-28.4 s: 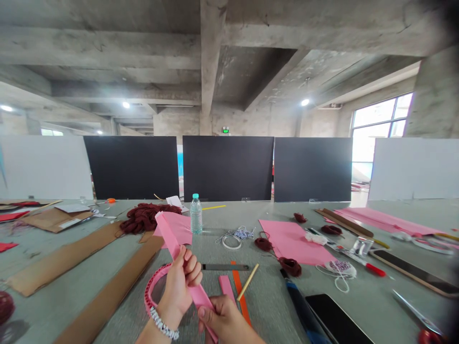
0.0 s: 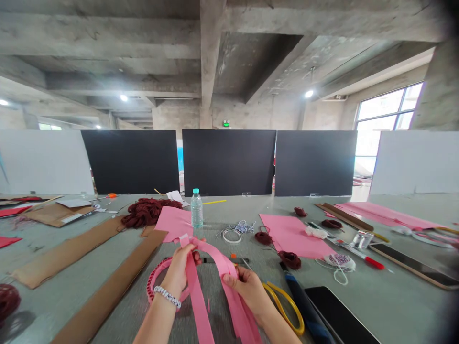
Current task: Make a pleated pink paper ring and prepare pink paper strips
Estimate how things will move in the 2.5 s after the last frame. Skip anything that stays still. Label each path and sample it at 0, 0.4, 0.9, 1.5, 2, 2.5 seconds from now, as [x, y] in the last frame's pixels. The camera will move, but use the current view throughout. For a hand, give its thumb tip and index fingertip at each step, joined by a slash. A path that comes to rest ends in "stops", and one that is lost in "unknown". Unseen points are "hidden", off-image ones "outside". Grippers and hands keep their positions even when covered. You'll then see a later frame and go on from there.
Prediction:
long pink paper strip: [197, 296] [199, 300] [202, 296] [206, 299] [208, 304] [208, 303]
narrow pink paper strip: hidden hidden [241, 262] [232, 273] [242, 275] [247, 285]
left hand: [198, 244]/[198, 245] [194, 241]/[190, 246] [201, 245]/[195, 253] [208, 247]/[206, 254] [198, 244]/[199, 255] [189, 242]/[195, 245]
right hand: [225, 274]/[226, 279] [237, 261]/[240, 277] [243, 257]/[243, 264] [231, 267]/[235, 271] [239, 267]/[243, 269] [240, 260]/[238, 266]

